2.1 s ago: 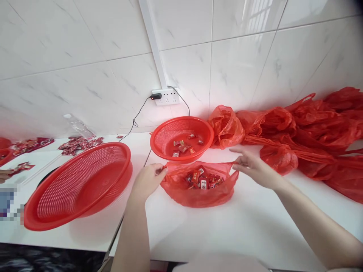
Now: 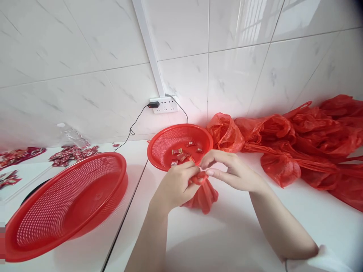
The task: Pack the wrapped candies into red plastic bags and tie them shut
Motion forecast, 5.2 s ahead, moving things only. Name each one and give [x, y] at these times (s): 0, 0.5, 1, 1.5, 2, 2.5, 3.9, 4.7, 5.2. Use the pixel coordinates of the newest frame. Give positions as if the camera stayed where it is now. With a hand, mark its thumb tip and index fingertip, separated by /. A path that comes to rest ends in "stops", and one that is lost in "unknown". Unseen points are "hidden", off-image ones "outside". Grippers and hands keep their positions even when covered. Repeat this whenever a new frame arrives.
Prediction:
red plastic bag: [202, 192] [203, 194] [207, 185] [216, 179] [217, 189] [312, 156] hidden hidden hidden
red plastic bag: hidden hidden hidden hidden hidden hidden [230, 138] [236, 123] [198, 151]
left hand: [201, 178]/[194, 187] [200, 175]/[204, 187] [178, 166]/[182, 171] [178, 167]/[178, 179] [189, 176]/[185, 177] [186, 169]/[183, 164] [184, 168]/[181, 171] [186, 166]/[185, 166] [189, 152]/[194, 149]
right hand: [208, 172]/[204, 170] [206, 162]/[203, 155] [255, 125]/[232, 134] [257, 128]/[250, 135] [210, 186]/[205, 176] [334, 143]/[322, 134] [236, 144]/[238, 143] [238, 126]/[237, 127] [214, 154]/[204, 141]

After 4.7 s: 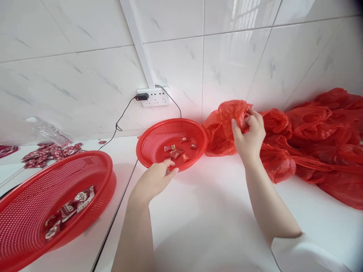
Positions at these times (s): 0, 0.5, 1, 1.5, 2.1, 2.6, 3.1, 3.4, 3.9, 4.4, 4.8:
red plastic bag: [234, 119] [192, 153] [186, 161] [191, 162] [212, 204] [214, 191] [220, 187] [225, 190] [208, 196] [198, 199] [198, 201]
left hand: [178, 167]/[178, 166] [181, 153]/[188, 149] [148, 143]/[160, 145] [168, 155]/[165, 171] [195, 178]/[193, 182] [225, 217]/[235, 199] [208, 196]/[213, 205] [203, 206]/[204, 208] [193, 198]/[188, 204] [193, 210]/[192, 188] [171, 168]/[179, 174]
right hand: [236, 122]/[235, 123] [210, 156]/[199, 140] [211, 163]/[208, 143] [254, 128]/[251, 118] [226, 156]/[237, 171] [223, 167]/[223, 170] [241, 150]/[233, 139] unknown

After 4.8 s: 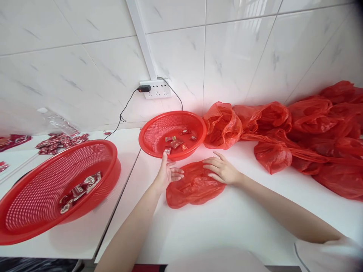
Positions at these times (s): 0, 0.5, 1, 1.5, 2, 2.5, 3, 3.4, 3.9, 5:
red plastic colander basket: [172, 135] [171, 131] [188, 128] [172, 127] [188, 128] [180, 130] [178, 128] [189, 124] [181, 127] [164, 123]
bunch of wrapped candies: [178, 142] [178, 142] [180, 156] [179, 160] [181, 162] [186, 163] [191, 181] [192, 182] [194, 184] [197, 187]
left hand: [170, 156]/[178, 162] [172, 167]/[177, 161] [178, 173]/[180, 168] [173, 170]/[178, 164] [179, 173]/[182, 166] [176, 171]/[181, 165] [174, 170]/[176, 161] [180, 173]/[183, 167] [175, 170]/[178, 166] [165, 166]/[165, 164]
right hand: [208, 174]/[202, 168] [191, 178]/[184, 175] [189, 176]/[190, 154] [199, 164]/[194, 160] [190, 175]/[189, 158] [194, 171]/[187, 166] [198, 166]/[196, 170] [189, 166]/[190, 148] [189, 173]/[183, 168] [210, 149]/[209, 163]

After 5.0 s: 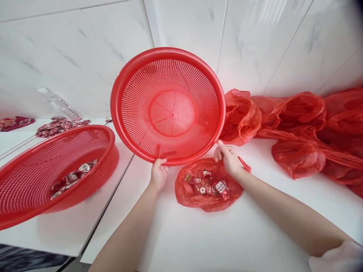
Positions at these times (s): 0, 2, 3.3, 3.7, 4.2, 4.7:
red plastic bag: [209, 186] [209, 186] [211, 194] [236, 175] [248, 167] hidden
red plastic colander basket: [168, 107] outside [2, 209] stops
left hand: [166, 159]/[167, 156] [163, 159]/[160, 153] [181, 204]/[172, 203] [170, 149]/[170, 152] [160, 154]/[148, 160] unknown
right hand: [221, 142]/[219, 160] [87, 216]/[98, 214] [236, 165]/[231, 153] [304, 105]/[301, 98] [329, 86]/[335, 74] [241, 138]/[230, 136]

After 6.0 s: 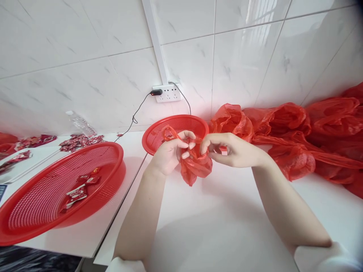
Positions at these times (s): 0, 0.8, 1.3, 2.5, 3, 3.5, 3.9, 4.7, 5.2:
red plastic bag: [195, 162] [201, 169] [198, 178] [212, 174] [279, 185] outside stops
red plastic bag: hidden hidden hidden [292, 117] [292, 117] [292, 117] [287, 117] [304, 110] [316, 108]
left hand: [189, 144]/[194, 140] [206, 148]/[198, 146] [198, 155]/[204, 150] [190, 157]/[191, 152] [175, 150]/[174, 146] [180, 156]/[180, 148] [177, 156]/[178, 148] [185, 157]/[184, 157] [188, 159]/[187, 164]
right hand: [211, 154]/[202, 152] [206, 145]/[205, 148] [216, 131]/[215, 130] [214, 165]/[207, 144] [304, 175]/[300, 178] [291, 140]/[286, 142] [287, 122]/[286, 115] [299, 113]/[301, 114] [304, 112]/[304, 112]

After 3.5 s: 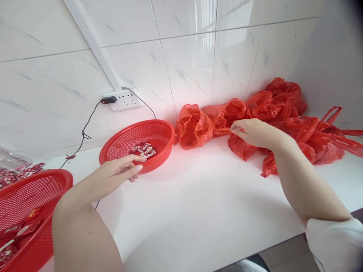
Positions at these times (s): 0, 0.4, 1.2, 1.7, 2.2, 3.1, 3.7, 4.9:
red plastic bag: [234, 111] [234, 112] [242, 105] [245, 104] [253, 49] [154, 173] [185, 186] [154, 170]
left hand: [141, 168]/[144, 159] [139, 169]/[142, 160] [148, 168]/[150, 168] [151, 170]/[153, 174] [154, 167]/[156, 162] [145, 153]/[156, 135] [175, 187]/[181, 205] [165, 172]/[173, 176]
right hand: [236, 131]/[234, 133] [236, 116]/[234, 110] [240, 108]/[241, 108] [240, 107]/[239, 107] [255, 85]/[254, 89] [189, 129]/[193, 130] [179, 164]/[165, 149] [174, 193]/[172, 201]

